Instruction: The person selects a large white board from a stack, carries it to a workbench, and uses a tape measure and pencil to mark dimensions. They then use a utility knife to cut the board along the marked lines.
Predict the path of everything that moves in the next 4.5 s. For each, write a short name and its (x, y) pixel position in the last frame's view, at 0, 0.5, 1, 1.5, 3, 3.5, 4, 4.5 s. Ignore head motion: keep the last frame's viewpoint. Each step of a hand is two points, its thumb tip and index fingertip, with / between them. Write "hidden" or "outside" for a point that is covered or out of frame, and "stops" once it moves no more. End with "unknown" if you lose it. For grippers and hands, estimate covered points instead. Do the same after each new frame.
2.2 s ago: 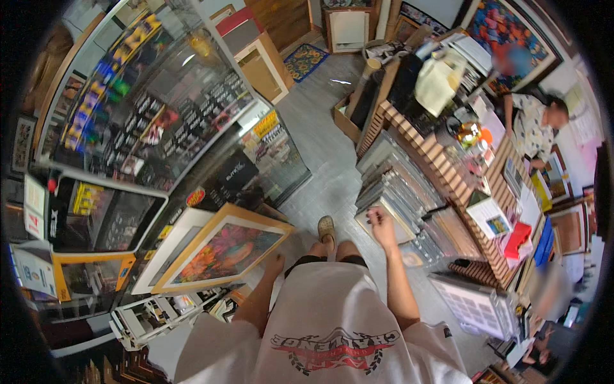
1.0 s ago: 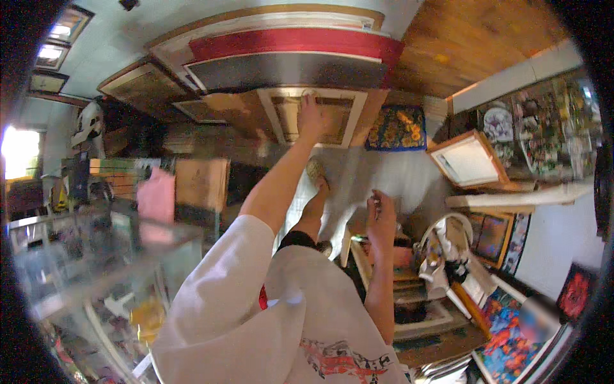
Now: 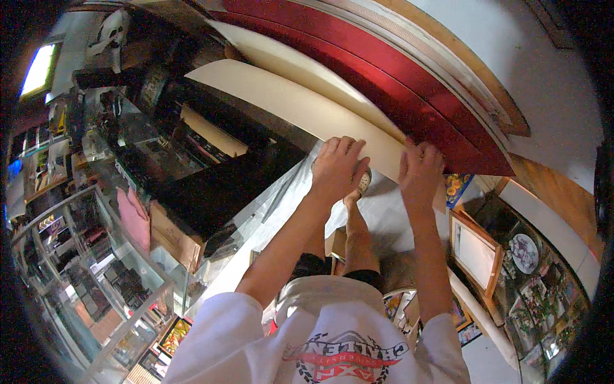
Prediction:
large white mat board: (312, 79) (334, 109) (324, 105) (310, 100) (239, 102) (246, 106) hidden hidden
dark gray mat board with cream back: (297, 108) (295, 108) (284, 105) (271, 104) (233, 109) (230, 112) (237, 114) (247, 120)
red mat board with cream back: (355, 75) (355, 75) (355, 75) (335, 74) (256, 96) (254, 101) (274, 110) (290, 118)
small cream board: hidden hidden hidden hidden (279, 69) (299, 81) (371, 72) (345, 86)
left hand: (366, 163)/(361, 141) (362, 166)/(357, 134) (360, 169)/(357, 137) (363, 164)/(359, 140) (349, 188)/(344, 159) (355, 181)/(349, 155) (359, 174)/(355, 149) (351, 174)/(349, 150)
right hand: (404, 156)/(410, 139) (398, 183)/(389, 160) (393, 171)/(389, 152) (404, 125)/(413, 106) (291, 84)/(304, 68) (325, 93)/(326, 90) (444, 138)/(446, 136) (413, 139)/(435, 120)

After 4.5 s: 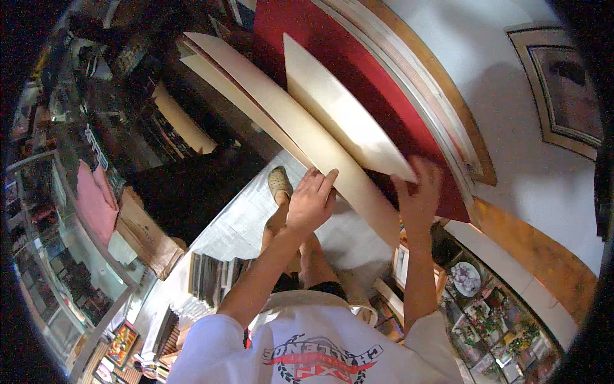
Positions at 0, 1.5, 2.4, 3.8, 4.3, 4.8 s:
dark gray mat board with cream back: (264, 120) hidden hidden hidden hidden (279, 108)
red mat board with cream back: (384, 86) (298, 142) (295, 139) hidden hidden (345, 151)
medium cream board: hidden (320, 91) (320, 100) (282, 218) (297, 218) (481, 129)
left hand: (330, 193)/(335, 170) (333, 199)/(329, 190) (327, 204)/(324, 197) (355, 176)/(343, 160) (352, 183)/(340, 164) (361, 169)/(345, 151)
right hand: (398, 172)/(418, 159) (357, 149)/(365, 134) (346, 146)/(349, 148) (354, 334)/(348, 307) (320, 322)/(313, 300) (505, 303)/(522, 279)

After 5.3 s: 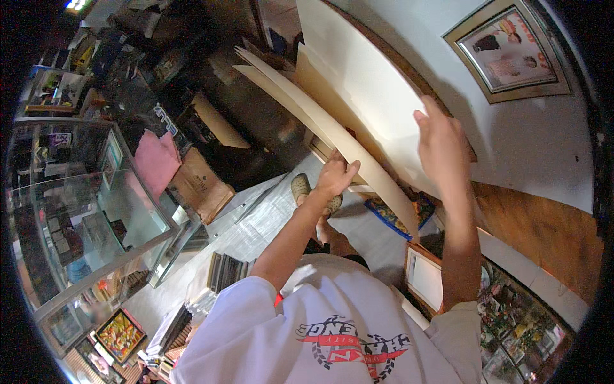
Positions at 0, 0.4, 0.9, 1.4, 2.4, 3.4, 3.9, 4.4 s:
large white mat board: hidden hidden hidden (313, 120) (325, 110) (329, 100) (452, 69) hidden
dark gray mat board with cream back: (302, 115) (309, 110) (307, 113) (307, 117) (323, 140) (318, 126) (350, 106) (350, 106)
red mat board with cream back: hidden (319, 99) (330, 112) (362, 79) stops
red mat board with cream back: (341, 136) (326, 97) (381, 73) (376, 70) stops
medium cream board: (369, 91) (339, 105) hidden hidden hidden hidden hidden hidden
left hand: (357, 161)/(349, 152) (377, 156)/(361, 151) (364, 169)/(357, 153) (357, 178)/(357, 163) (347, 188)/(355, 177) (354, 180)/(361, 168) (398, 146)/(384, 122) (377, 72)/(380, 72)
right hand: (421, 116)/(422, 109) (360, 136)/(367, 121) (390, 109)/(396, 99) (370, 152)/(374, 144) (364, 158)/(359, 140) (378, 127)/(383, 130) unknown

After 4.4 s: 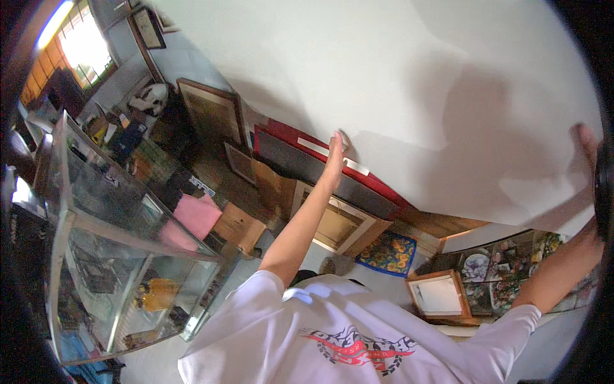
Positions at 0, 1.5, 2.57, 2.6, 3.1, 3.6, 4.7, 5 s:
large white mat board: (403, 86) (347, 266) (420, 279) (429, 265) (457, 207) (431, 191) (317, 230) (317, 230)
left hand: (335, 132)/(335, 138) (316, 188)/(318, 192) (337, 226)/(343, 231) (341, 224)/(347, 230) (344, 167)/(346, 169) (328, 135)/(324, 140) (363, 238)/(328, 231) (349, 238)/(340, 236)
right hand: (575, 126)/(583, 125) (452, 365)/(441, 350) (520, 307)/(519, 304) (524, 299)/(523, 297) (561, 203)/(561, 201) (562, 188)/(567, 172) (376, 258)/(369, 248) (373, 257)/(367, 248)

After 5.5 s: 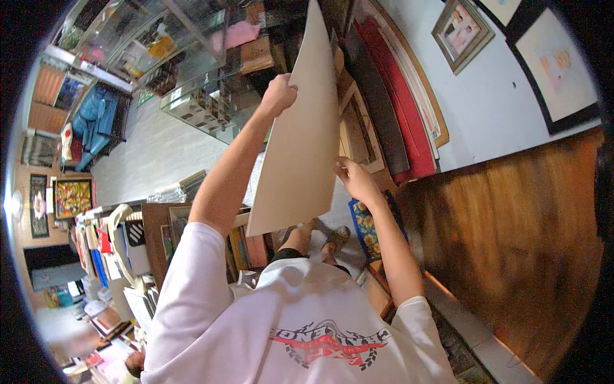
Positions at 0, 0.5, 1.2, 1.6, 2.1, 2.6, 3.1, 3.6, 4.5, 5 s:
large white mat board: (302, 139) (216, 91) (330, 55) (467, 129) (505, 106) (496, 106) (375, 145) (209, 139) (130, 135) (118, 117)
left hand: (296, 87)/(296, 79) (179, 42)/(186, 22) unknown
right hand: (337, 169)/(338, 160) (365, 82)/(402, 63) (560, 192)/(563, 158) unknown

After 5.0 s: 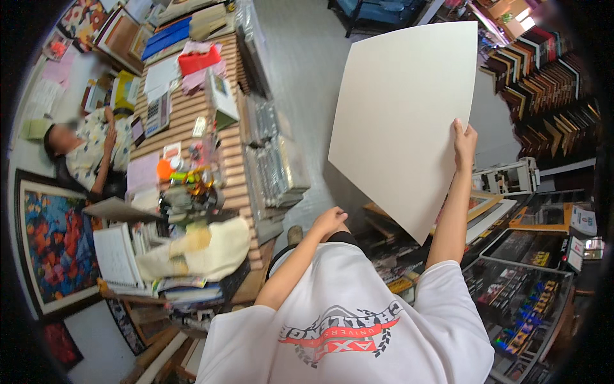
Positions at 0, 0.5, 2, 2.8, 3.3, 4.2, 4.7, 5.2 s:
large white mat board: (403, 125) (419, 73) (482, 24) (491, 24) (509, 44) (509, 32) (496, 29) (489, 29)
left hand: (346, 215)/(341, 213) (328, 152)/(329, 158) (464, 22)/(461, 29) (490, 20)/(490, 21) (516, 42)/(515, 43) (501, 26)/(499, 22) (493, 33)/(492, 32) (495, 39)/(494, 39)
right hand: (457, 119)/(455, 120) (454, 93)/(453, 98) (484, 29)/(483, 31) (499, 37)/(500, 35) (508, 55)/(509, 54) (519, 52)/(520, 53) (505, 33)/(504, 32) (495, 34)/(495, 34)

